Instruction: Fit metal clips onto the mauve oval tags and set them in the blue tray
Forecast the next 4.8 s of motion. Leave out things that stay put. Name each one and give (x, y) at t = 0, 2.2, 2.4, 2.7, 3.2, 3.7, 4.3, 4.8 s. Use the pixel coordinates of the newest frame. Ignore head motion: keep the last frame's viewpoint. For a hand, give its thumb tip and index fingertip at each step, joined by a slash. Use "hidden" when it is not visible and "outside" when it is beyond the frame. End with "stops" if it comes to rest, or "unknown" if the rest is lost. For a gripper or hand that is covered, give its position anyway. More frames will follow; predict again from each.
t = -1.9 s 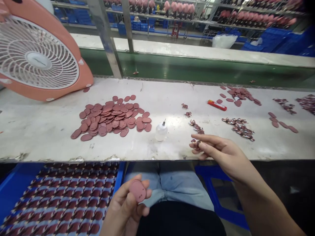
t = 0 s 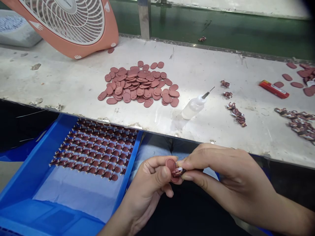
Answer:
mauve oval tag: (172, 169) hidden hidden (147, 133) (154, 166) (165, 177) (167, 178) (164, 174)
small brown and silver clip: (178, 172) hidden hidden (149, 130) (160, 166) (171, 182) (173, 187) (167, 179)
right hand: (185, 174)/(179, 173) (257, 12)/(255, 14) (253, 7)/(250, 10) unknown

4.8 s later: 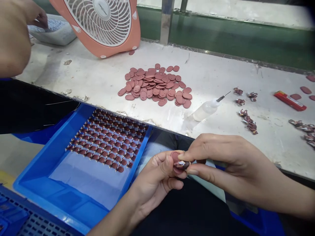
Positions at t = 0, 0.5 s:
mauve oval tag: (178, 163) (165, 160)
small brown and silver clip: (181, 165) (168, 161)
left hand: (174, 158)/(181, 160) (155, 153)/(173, 153)
right hand: (188, 167)/(176, 160) (172, 164)/(163, 160)

